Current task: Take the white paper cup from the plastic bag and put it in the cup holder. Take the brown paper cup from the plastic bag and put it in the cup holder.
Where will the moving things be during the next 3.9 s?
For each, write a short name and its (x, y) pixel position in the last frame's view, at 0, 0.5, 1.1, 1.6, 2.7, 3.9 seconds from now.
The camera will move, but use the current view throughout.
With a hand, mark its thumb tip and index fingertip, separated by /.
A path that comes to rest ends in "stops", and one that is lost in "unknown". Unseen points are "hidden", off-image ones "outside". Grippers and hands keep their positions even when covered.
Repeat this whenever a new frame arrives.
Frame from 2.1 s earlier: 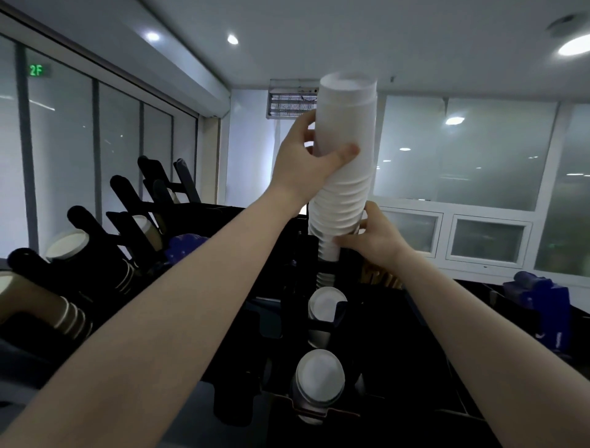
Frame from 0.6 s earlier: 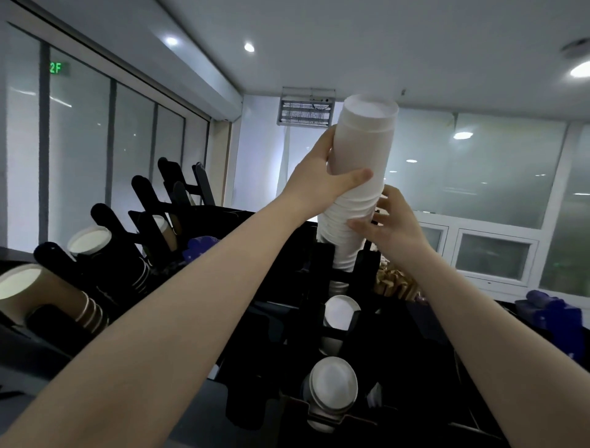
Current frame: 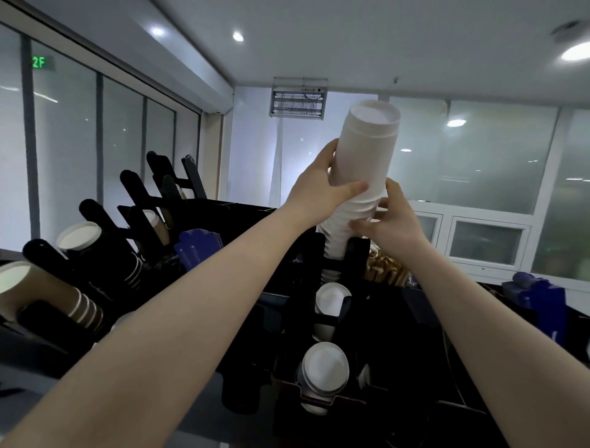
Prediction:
stack of white paper cups: (360, 174) (351, 173) (345, 189) stops
left hand: (364, 184)/(346, 141) (347, 204)/(322, 166) (317, 374)/(324, 289) outside outside outside
right hand: (352, 223)/(369, 179) (346, 230)/(372, 192) (349, 371)/(373, 293) outside outside outside

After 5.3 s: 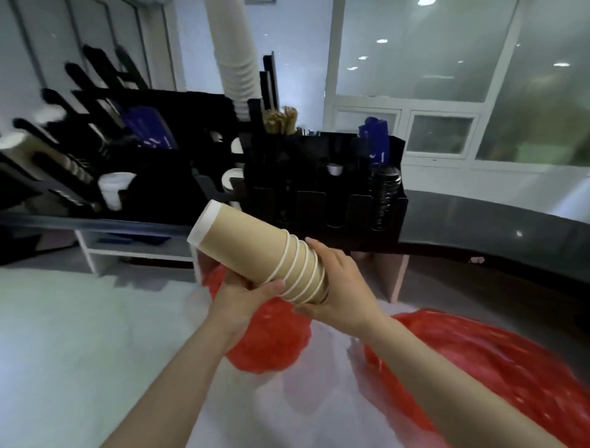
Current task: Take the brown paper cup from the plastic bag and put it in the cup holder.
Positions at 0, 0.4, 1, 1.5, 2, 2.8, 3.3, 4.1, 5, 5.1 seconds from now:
stack of brown paper cups: (261, 252) outside outside outside outside outside (27, 28) outside stops
short stack of brown paper cups: hidden hidden hidden outside outside outside (2, 46) (25, 54) (34, 41) (24, 38)
left hand: (285, 285)/(266, 250) (4, 275)/(20, 234) outside outside outside (10, 63)/(6, 48) (13, 59)/(4, 42) (37, 68)/(27, 49) (34, 54)/(27, 37) (27, 53)/(22, 36)
right hand: (292, 309)/(307, 236) (33, 302)/(74, 223) outside/(13, 113) (32, 125)/(50, 81) (38, 71)/(64, 36) (52, 31)/(80, 13) (71, 60)/(98, 42) (25, 28)/(28, 20) (12, 14)/outside (3, 18)/outside

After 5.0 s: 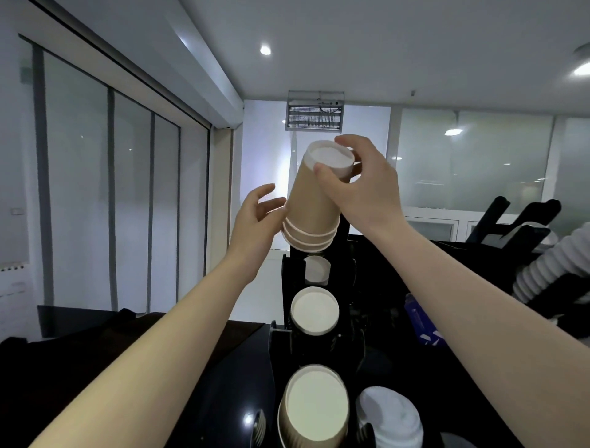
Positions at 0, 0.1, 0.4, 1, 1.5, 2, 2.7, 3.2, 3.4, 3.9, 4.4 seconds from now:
short stack of brown paper cups: (317, 196) (318, 195) (318, 233) (318, 260) stops
brown paper cup: hidden hidden hidden hidden hidden hidden hidden hidden (323, 183) (327, 192) (320, 242)
left hand: (287, 207)/(279, 185) (288, 209)/(282, 185) (280, 232)/(284, 217) (280, 244)/(290, 232) (278, 231)/(281, 216) (281, 207)/(293, 212) (293, 205)/(301, 222) (306, 196)/(311, 210) (306, 174)/(311, 182) (313, 175)/(317, 191) (317, 241)/(320, 252)
right hand: (317, 163)/(335, 138) (315, 169)/(330, 139) (312, 218)/(325, 191) (312, 269)/(316, 243) (334, 202)/(339, 187) (312, 218)/(327, 194) (335, 189)/(333, 213) (337, 178)/(329, 210) (348, 154)/(331, 185) (352, 145)/(336, 190) (330, 215)/(328, 235)

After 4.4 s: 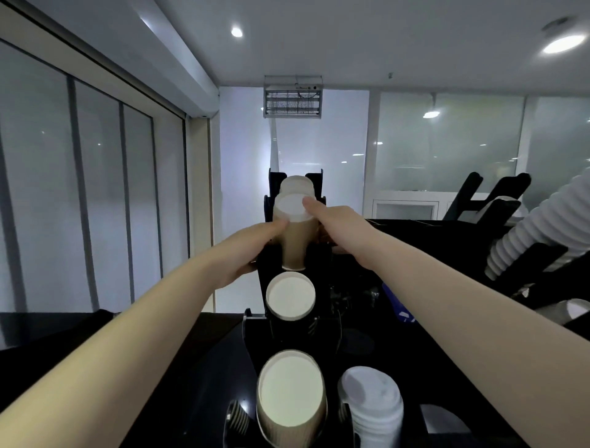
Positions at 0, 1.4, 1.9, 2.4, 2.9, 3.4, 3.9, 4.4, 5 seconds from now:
stack of white paper cups: (544, 226) (544, 226) (544, 226) (544, 226) (574, 170) (561, 220) outside outside outside
brown paper cup: (295, 226) (291, 242) stops
left hand: (290, 225)/(295, 237) (287, 259)/(281, 194) (500, 339)/(529, 243) outside outside/(559, 181) outside/(559, 196) outside outside outside/(557, 265)
right hand: (303, 198)/(303, 219) (306, 258)/(319, 209) (577, 351)/(538, 276) outside outside outside outside outside outside

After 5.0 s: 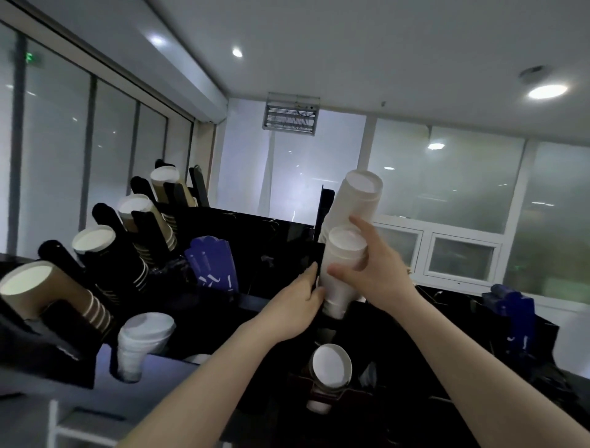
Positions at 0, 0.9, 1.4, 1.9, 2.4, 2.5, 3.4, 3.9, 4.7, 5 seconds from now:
stack of white paper cups: (353, 203) (353, 203) (351, 208) (351, 213) (356, 209) (357, 206) (347, 229) stops
short stack of white paper cups: (342, 266) (337, 289) stops
short stack of white paper cups: hidden hidden hidden hidden hidden hidden (364, 256) (351, 312) (337, 349) (334, 351)
left hand: (323, 286)/(317, 257) (326, 261)/(321, 229) (337, 252)/(332, 233) (326, 262)/(329, 244) (325, 258)/(331, 237) (332, 254)/(336, 234) (352, 323)/(341, 258) (350, 390)/(331, 313) (327, 381)/(307, 301) (328, 363)/(312, 301)
right hand: (329, 267)/(348, 214) (355, 251)/(374, 227) (336, 248)/(345, 221) (340, 255)/(356, 225) (337, 250)/(358, 219) (338, 247)/(360, 213) (344, 303)/(356, 259) (333, 355)/(361, 286) (328, 363)/(333, 329) (350, 335)/(350, 316)

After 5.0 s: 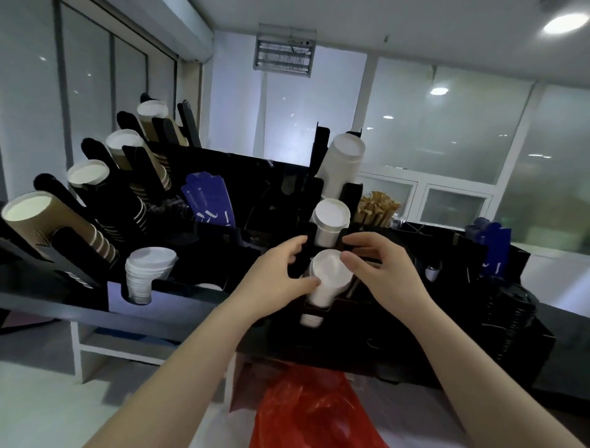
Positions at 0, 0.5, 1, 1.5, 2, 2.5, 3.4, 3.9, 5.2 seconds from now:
stack of white paper cups: (340, 163) (340, 163) (342, 166) (342, 167) (342, 159) (339, 176) stops
white paper cup: hidden hidden hidden hidden hidden (367, 103) (339, 122) (341, 124) (339, 145)
left hand: (319, 279)/(306, 229) (320, 183)/(303, 157) (333, 176)/(327, 184) (332, 174)/(326, 188) (334, 160)/(325, 182) (344, 115)/(343, 112) (303, 162)/(327, 141) (303, 163)/(326, 142) (307, 166)/(324, 140)
right hand: (340, 255)/(341, 239) (355, 172)/(381, 150) (333, 185)/(335, 181) (333, 186)/(337, 188) (333, 186)/(338, 184) (363, 107)/(378, 89) (339, 118)/(352, 85) (339, 116)/(352, 86) (370, 148)/(347, 136)

